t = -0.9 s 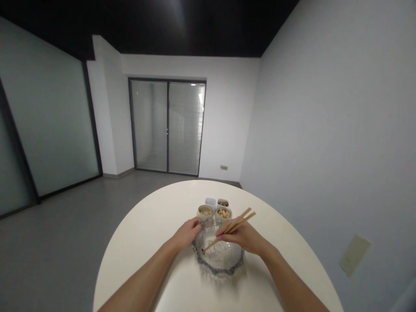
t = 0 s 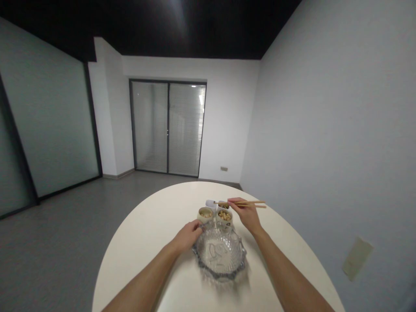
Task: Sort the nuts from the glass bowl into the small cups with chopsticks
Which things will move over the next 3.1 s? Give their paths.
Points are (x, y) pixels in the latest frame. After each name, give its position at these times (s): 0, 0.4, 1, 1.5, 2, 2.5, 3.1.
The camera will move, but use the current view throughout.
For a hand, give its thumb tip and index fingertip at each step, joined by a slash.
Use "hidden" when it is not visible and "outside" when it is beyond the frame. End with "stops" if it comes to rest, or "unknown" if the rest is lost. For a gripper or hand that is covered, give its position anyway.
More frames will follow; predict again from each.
pair of wooden chopsticks: (240, 204) (236, 208) (237, 210) (236, 234) (232, 257) (230, 253) (230, 253)
left hand: (202, 230)/(206, 229) (201, 230)/(205, 230) (202, 229)/(206, 230) (203, 229)/(205, 231) (202, 229)/(205, 230) (195, 221)/(199, 227) (194, 231)/(194, 221)
right hand: (229, 202)/(228, 201) (226, 207)/(223, 207) (225, 209)/(224, 207) (225, 231)/(219, 230) (231, 296)/(217, 236) (254, 265)/(234, 231) (239, 234)/(239, 225)

